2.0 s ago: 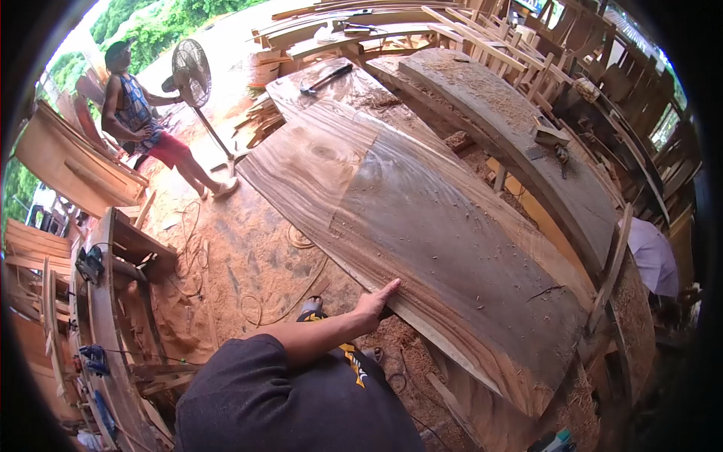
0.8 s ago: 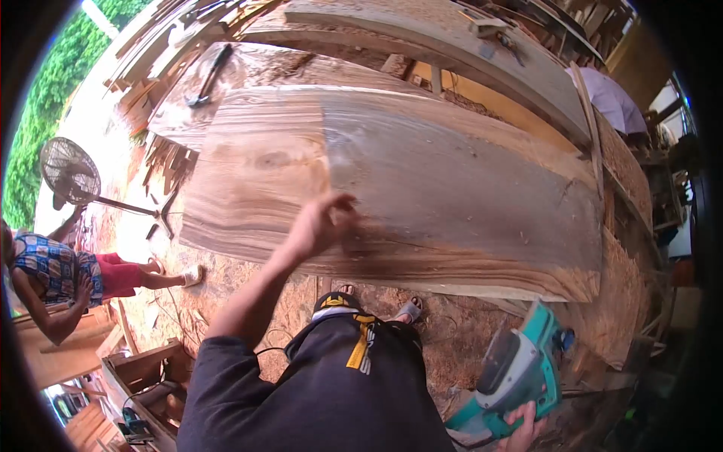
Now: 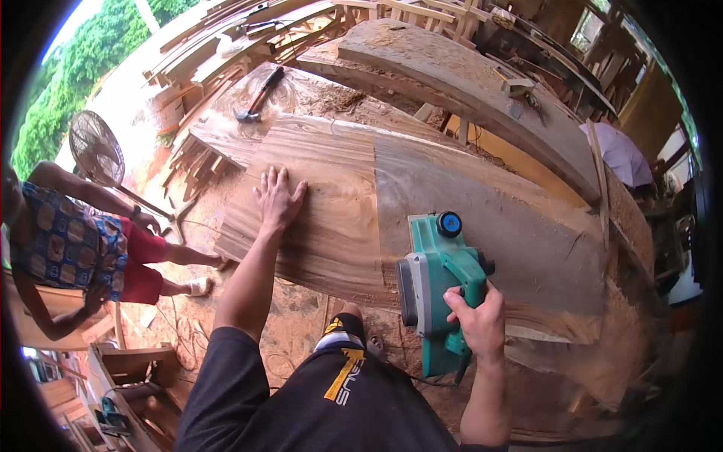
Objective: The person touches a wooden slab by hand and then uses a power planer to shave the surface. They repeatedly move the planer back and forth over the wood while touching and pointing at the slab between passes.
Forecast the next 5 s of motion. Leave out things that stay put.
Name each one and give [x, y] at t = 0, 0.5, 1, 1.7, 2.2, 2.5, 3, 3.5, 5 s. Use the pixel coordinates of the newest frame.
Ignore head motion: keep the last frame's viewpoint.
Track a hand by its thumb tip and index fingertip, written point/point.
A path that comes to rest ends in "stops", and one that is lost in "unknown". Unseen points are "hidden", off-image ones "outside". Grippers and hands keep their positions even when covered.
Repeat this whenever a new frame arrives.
teal electric planer: [445, 290] [432, 297] [432, 297] [432, 297] [459, 309] [464, 312] [436, 326] [445, 217] [431, 287]
wide, partly planed wooden slab: [416, 215] [447, 231] [465, 234] [483, 263] [450, 239] stops
left hand: [304, 185]/[281, 169] [224, 225]/[212, 219] [243, 236]/[236, 230] [275, 201]/[279, 204] [344, 200]/[323, 175] [386, 170]/[371, 146] [384, 164]/[371, 147] [383, 163]/[371, 146] unknown
right hand: [450, 293]/[455, 289] [526, 338]/[521, 336] [510, 317]/[490, 324] [503, 355]/[485, 356] [497, 327]/[504, 316] [479, 317]/[484, 310] [443, 334]/[450, 332] [466, 199]/[467, 193] [443, 304]/[464, 280]

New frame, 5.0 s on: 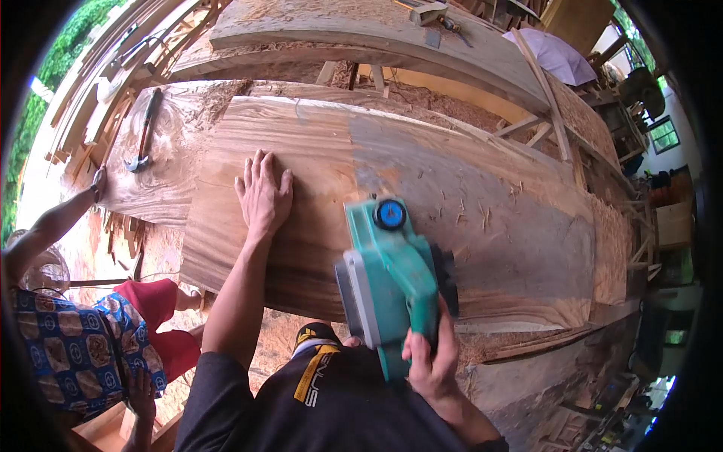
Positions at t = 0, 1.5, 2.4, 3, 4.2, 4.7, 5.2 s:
teal electric planer: [395, 282] [365, 172] [377, 259] [398, 291] [384, 224] [398, 296] [361, 142]
right hand: [414, 333]/[430, 293] [374, 163]/[391, 138] [391, 303]/[410, 265] [416, 346]/[431, 307] [403, 246]/[414, 207] [420, 345]/[432, 309] [371, 117]/[372, 108]

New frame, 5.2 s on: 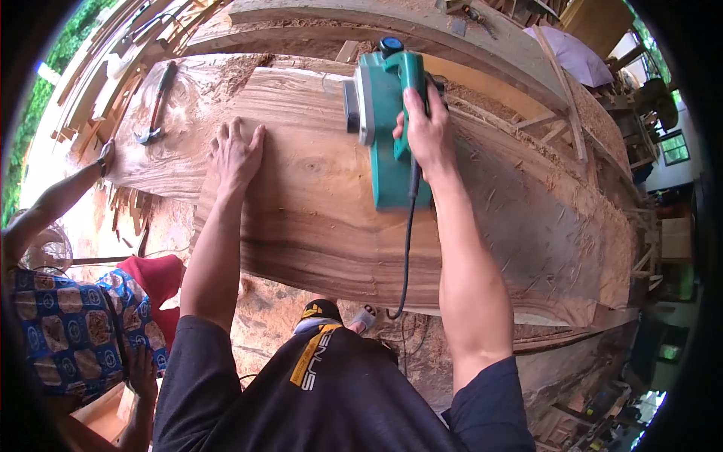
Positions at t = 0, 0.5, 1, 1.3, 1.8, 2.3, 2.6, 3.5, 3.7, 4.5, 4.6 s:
teal electric planer: [391, 119] [397, 290] [362, 170] [426, 314] [394, 111] [424, 326] [413, 234] [390, 280] [344, 175] [439, 256] [460, 243]
left hand: [261, 130]/[236, 119] [231, 124]/[226, 124] [235, 123]/[225, 124] [244, 124]/[226, 126] [245, 126]/[226, 124] [251, 132]/[225, 124] [248, 135]/[225, 125] [195, 130]/[208, 135] [201, 132]/[214, 138] [258, 161]/[245, 150] [294, 177]/[270, 159]
right hand: [409, 93]/[407, 85] [414, 353]/[432, 310] [375, 171]/[381, 139] [449, 377]/[464, 339] [409, 88]/[407, 82] [441, 387]/[458, 352] [436, 271]/[450, 233] [414, 341]/[424, 299] [356, 179]/[359, 146] [476, 277]/[470, 246] [488, 261]/[482, 228]

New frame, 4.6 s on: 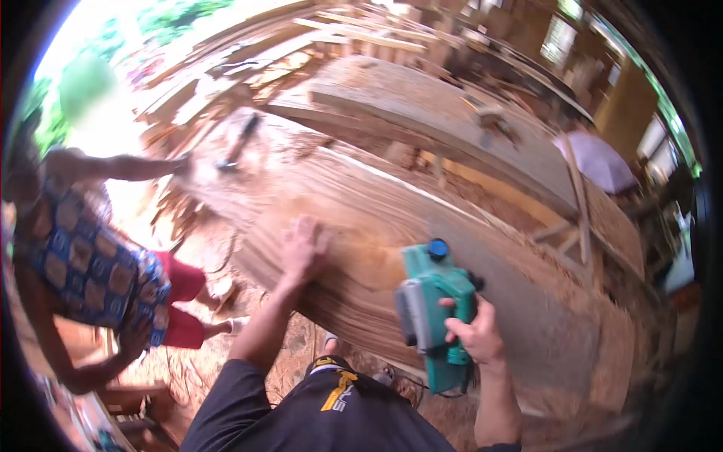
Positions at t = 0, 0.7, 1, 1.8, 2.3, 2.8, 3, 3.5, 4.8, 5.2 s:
teal electric planer: [437, 313] [437, 285] [437, 285] [437, 285] [437, 285] [437, 285] [437, 285] [437, 285] [459, 341] [466, 321]
wide, partly planed wooden slab: [424, 271] [424, 271] [463, 299] [451, 296] [426, 275] [428, 267] stops
left hand: [326, 237]/[313, 219] [238, 141]/[231, 140] [295, 170]/[288, 166] [225, 200]/[232, 194] [287, 223]/[267, 210] [313, 249]/[292, 232] [314, 254]/[293, 237] [338, 302]/[323, 277] [340, 270]/[332, 260] outside
right hand: [447, 320]/[449, 296] [498, 283]/[510, 269] [602, 367]/[608, 362] [603, 407]/[599, 413] [565, 371]/[575, 368] [559, 368]/[570, 367] [560, 367]/[570, 367] [559, 365]/[564, 366] [478, 356]/[486, 344] [477, 356]/[484, 340]

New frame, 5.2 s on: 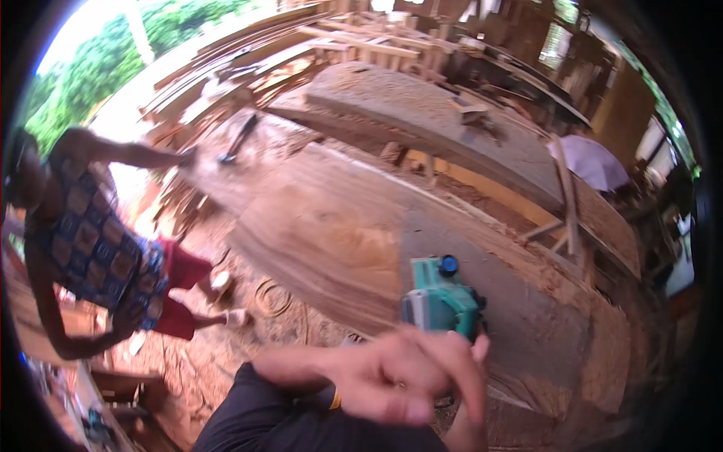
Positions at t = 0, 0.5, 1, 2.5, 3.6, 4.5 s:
teal electric planer: [444, 305] [440, 314] [440, 331] [440, 329] [440, 329] [438, 358]
left hand: [427, 394]/[426, 396] [481, 360]/[470, 339] [471, 334]/[480, 324] [434, 229]/[423, 219] [368, 238]/[349, 217] [369, 215]/[353, 196]
right hand: [449, 333]/[458, 320] [450, 340]/[467, 323] [447, 451]/[453, 449] [522, 380]/[533, 377] [523, 378]/[534, 375] [440, 375]/[446, 370]

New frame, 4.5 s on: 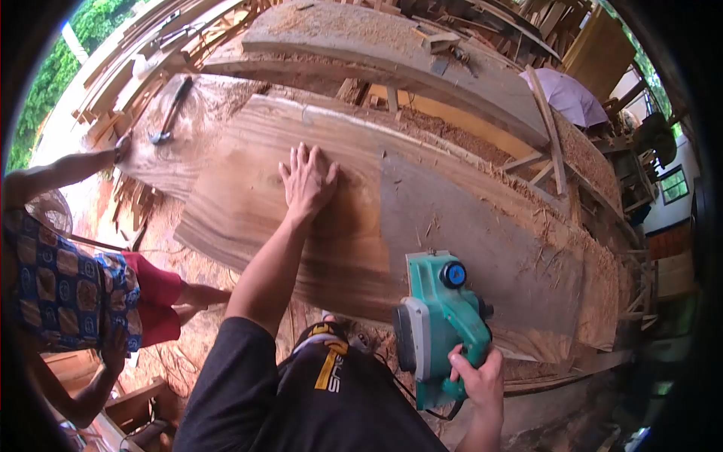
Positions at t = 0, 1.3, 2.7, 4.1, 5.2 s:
teal electric planer: [442, 328] [402, 328] [400, 226] [391, 194] [391, 159]
left hand: [337, 168]/[315, 147] [319, 155]/[313, 153] stops
right hand: [452, 358]/[457, 350] [408, 379]/[428, 348] [415, 231]/[427, 209] [408, 185]/[414, 169] [404, 141]/[409, 131]

